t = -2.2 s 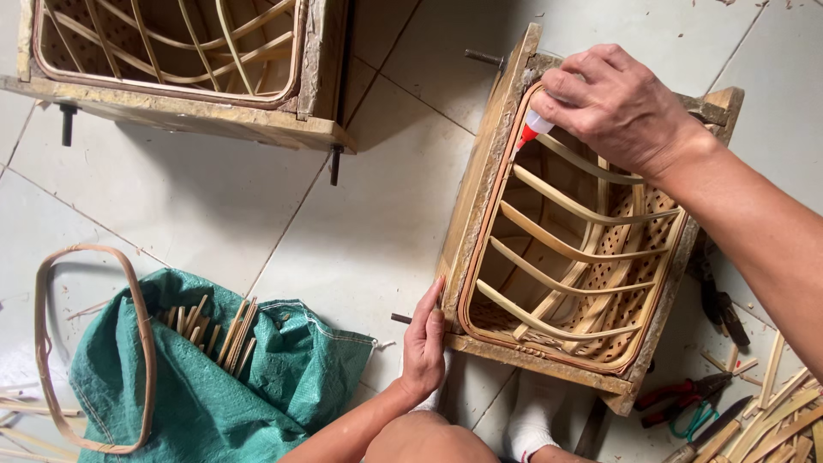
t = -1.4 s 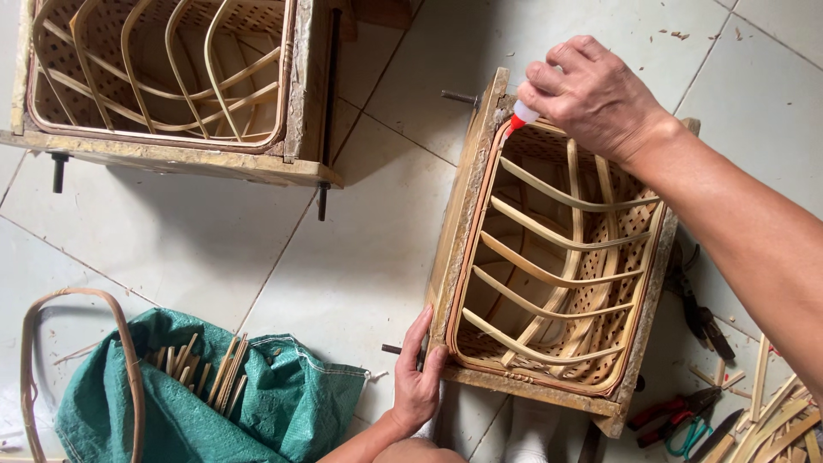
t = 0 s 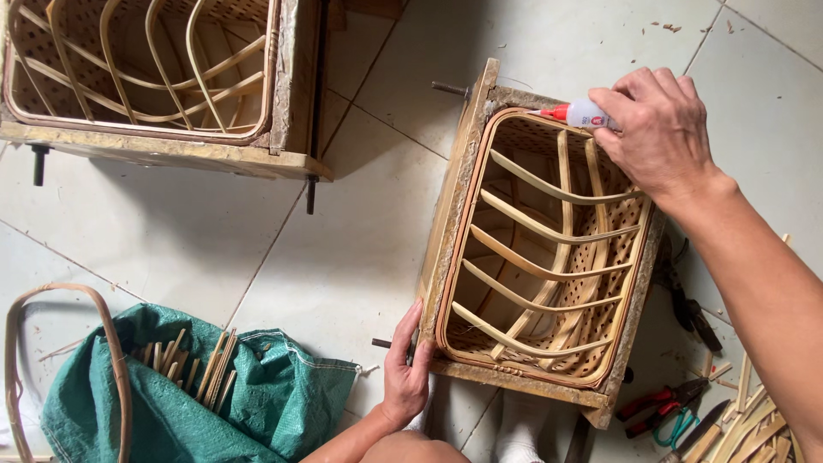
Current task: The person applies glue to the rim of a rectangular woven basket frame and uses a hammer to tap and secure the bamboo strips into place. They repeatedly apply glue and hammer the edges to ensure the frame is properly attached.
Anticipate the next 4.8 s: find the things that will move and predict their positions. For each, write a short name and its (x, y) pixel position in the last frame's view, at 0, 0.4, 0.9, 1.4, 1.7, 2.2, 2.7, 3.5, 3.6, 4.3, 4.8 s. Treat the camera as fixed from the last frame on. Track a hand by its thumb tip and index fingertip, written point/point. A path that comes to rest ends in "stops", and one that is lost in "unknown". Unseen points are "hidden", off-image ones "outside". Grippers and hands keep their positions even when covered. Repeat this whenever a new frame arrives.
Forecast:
small glue bottle with red nozzle: (583, 114) (578, 117) (626, 147) (624, 144) (640, 149) (663, 150) (648, 250) (664, 220) (666, 237) (632, 350) (615, 403)
woven basket in wooden mold: (540, 244) (540, 245) (539, 245) (538, 246) (539, 247) (538, 245) (522, 238) (527, 242) (526, 240) (532, 241) (538, 248)
left hand: (426, 343)/(420, 307) (427, 345)/(420, 308) (425, 342)/(415, 305) (423, 343)/(414, 305) (423, 341)/(412, 304) (421, 341)/(411, 303) (412, 339)/(398, 302) (416, 342)/(402, 305) (414, 343)/(400, 307) (416, 346)/(405, 311) (423, 348)/(409, 311)
right hand: (595, 130)/(597, 105) (597, 129)/(598, 109) (630, 164)/(638, 145) (637, 159)/(643, 144) (650, 165)/(658, 143) (675, 166)/(683, 149) (654, 252)/(633, 253) (674, 215)/(650, 225) (677, 237)/(651, 240) (640, 356)/(616, 351) (623, 410)/(605, 406)

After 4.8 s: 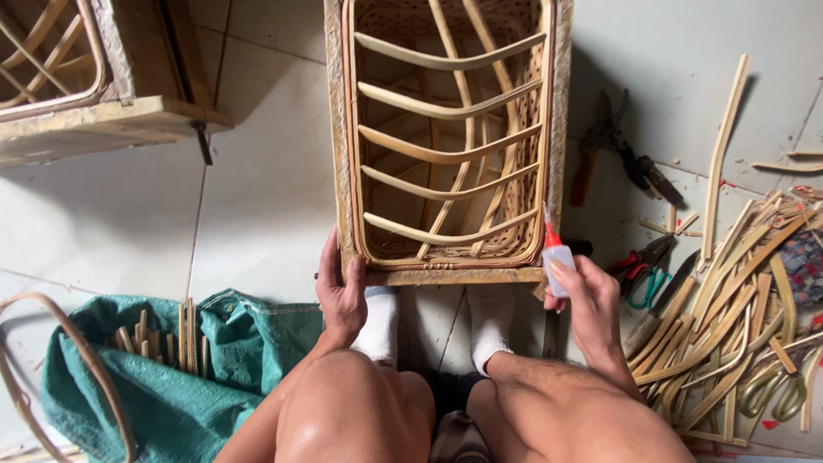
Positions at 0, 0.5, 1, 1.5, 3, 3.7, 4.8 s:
small glue bottle with red nozzle: (557, 265) (556, 299) (570, 299) (562, 275) (445, 280) (390, 283) (235, 182)
woven basket in wooden mold: (449, 131) (451, 131) (455, 133) (454, 131) (449, 131) (442, 123) (383, 114)
left hand: (357, 259)/(338, 229) (356, 258)/(336, 228) (348, 252)/(335, 226) (350, 249)/(340, 223) (354, 252)/(343, 224) (349, 253)/(343, 229) (318, 235)/(298, 206)
right hand: (562, 269)/(550, 272) (552, 300)/(551, 305) (565, 311)/(582, 278) (587, 291)/(582, 256) (494, 292)/(482, 255) (449, 289)/(436, 256) (306, 150)/(274, 142)

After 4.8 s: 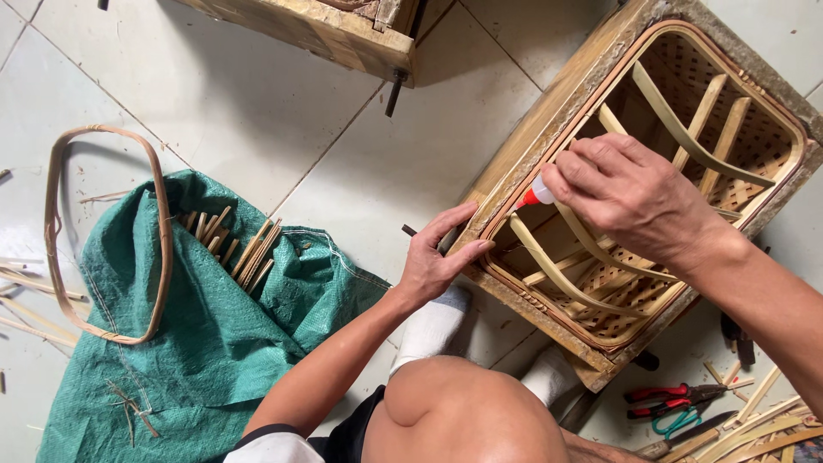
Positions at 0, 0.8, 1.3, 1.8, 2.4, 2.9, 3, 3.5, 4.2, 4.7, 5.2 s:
small glue bottle with red nozzle: (543, 192) (655, 67) (712, 8) outside (780, 319) (784, 305) stops
dark metal hammer: (643, 363) (643, 363) (643, 363) (643, 363) (643, 363) (808, 432) outside (658, 106) (677, 161) (603, 286) (822, 406)
woven basket in wooden mold: (649, 193) (628, 195) (638, 185) (646, 189) (696, 223) (663, 209) (653, 208) (636, 201) (654, 202) (687, 204) (662, 197)
left hand: (482, 247)/(473, 206) (483, 243)/(475, 205) (479, 239)/(472, 203) (466, 240)/(463, 205) (492, 237)/(485, 180) (494, 213)/(489, 148) (492, 212)/(485, 144) (496, 220)/(487, 160) (470, 220)/(475, 199) (428, 209)/(453, 194) (488, 292)/(504, 244)
right hand: (574, 184)/(552, 160) (675, 71)/(663, 55) (712, 15)/(705, 0) (799, 95)/outside (716, 301)/(753, 307) (591, 376)/(603, 379) (621, 380)/(622, 387) (631, 166)/(628, 147) (609, 214)/(609, 173) (531, 302)/(538, 257) (652, 382)/(660, 372)

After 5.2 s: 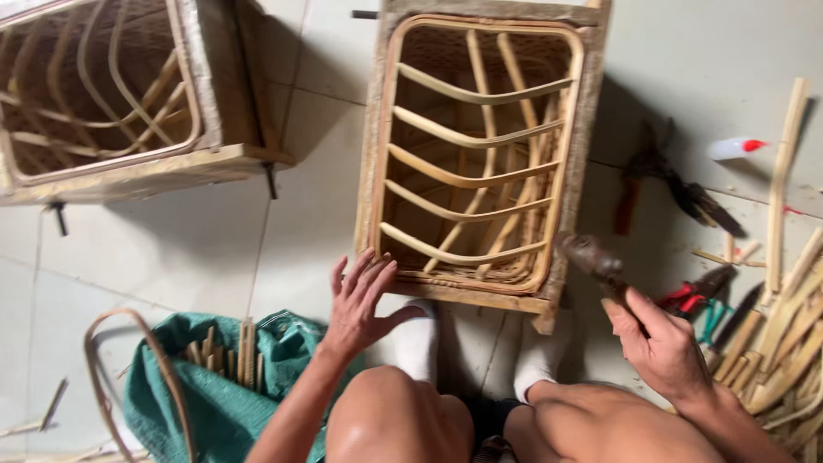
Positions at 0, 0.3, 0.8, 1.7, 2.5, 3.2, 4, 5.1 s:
small glue bottle with red nozzle: (733, 149) (733, 149) (733, 149) (733, 149) (602, 85) (601, 51) (530, 194) (500, 295)
dark metal hammer: (607, 277) (595, 281) (639, 290) (592, 315) stops
woven basket in wooden mold: (478, 157) (476, 158) (489, 169) (446, 160) (446, 142) (442, 142) (440, 149) (454, 142)
left hand: (416, 306)/(391, 264) (411, 293)/(400, 259) (407, 287)/(367, 252) (322, 229)/(300, 202) (316, 217)/(300, 202) (314, 216)/(301, 202) (309, 212)/(306, 202) (287, 215)/(309, 204)
right hand: (610, 310)/(616, 296) (601, 309)/(606, 295) (632, 311)/(642, 310) (704, 171)/(759, 158) (608, 73)/(591, 65) (616, 33)/(605, 32) (539, 185)/(514, 177) (487, 313)/(491, 287)

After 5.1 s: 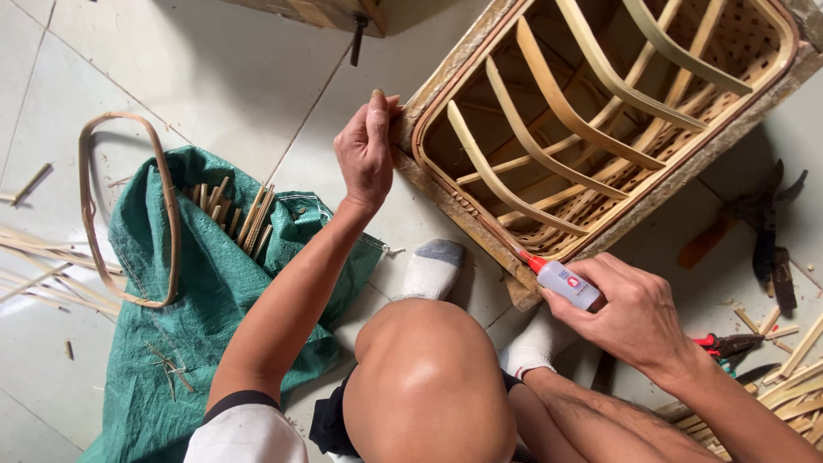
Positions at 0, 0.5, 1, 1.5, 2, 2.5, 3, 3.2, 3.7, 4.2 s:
small glue bottle with red nozzle: (564, 283) (558, 260) (530, 237) (498, 206) (482, 193) (803, 49) (757, 11) outside outside outside
woven basket in wooden mold: (602, 103) (603, 82) (599, 69) (598, 64) (582, 66) (559, 102) (556, 109) (555, 110) (552, 106) (550, 104)
left hand: (376, 100)/(396, 98) (364, 100)/(393, 102) (357, 95)/(389, 97) (348, 92)/(385, 94) (350, 95)/(385, 100) stops
right hand: (550, 296)/(564, 272) (543, 273)/(557, 246) (511, 248)/(533, 226) (484, 220)/(510, 205) (464, 206)/(497, 200) (772, 69)/(822, 33) (757, 28)/outside (767, 10)/outside outside outside

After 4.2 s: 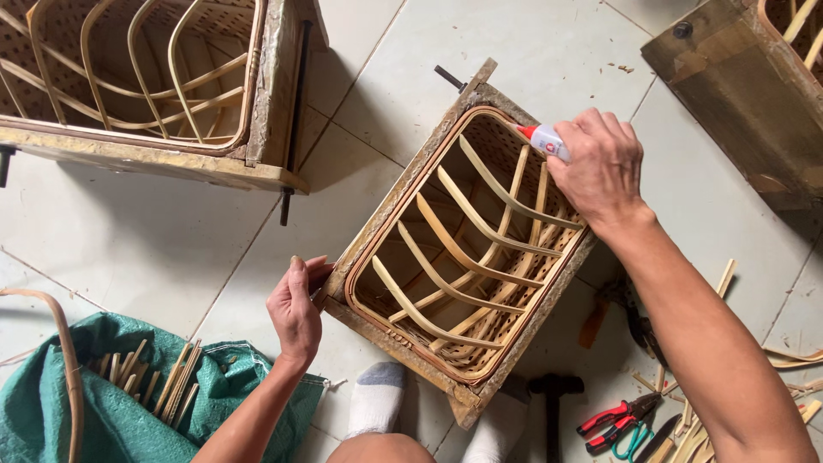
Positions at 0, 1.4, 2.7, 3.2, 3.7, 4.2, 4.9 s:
small glue bottle with red nozzle: (548, 140) (594, 324) (714, 327) (683, 303) stops
woven basket in wooden mold: (467, 244) (475, 244) (470, 248) (470, 248) (470, 248) (491, 251) (430, 199)
woven basket in wooden mold: (126, 64) (126, 64) (126, 64) (126, 64) (12, 61) outside outside
left hand: (296, 263)/(324, 258) (303, 263)/(328, 265) (308, 355)/(291, 338) (211, 329)/(182, 323) (73, 129)/(23, 181) outside (298, 293)/(261, 261)
right hand: (554, 149)/(561, 138) (606, 330)/(581, 322) (693, 325)/(701, 319) (651, 305)/(654, 298) (511, 300)/(510, 301) (527, 344)/(526, 356) (429, 380)/(413, 341)

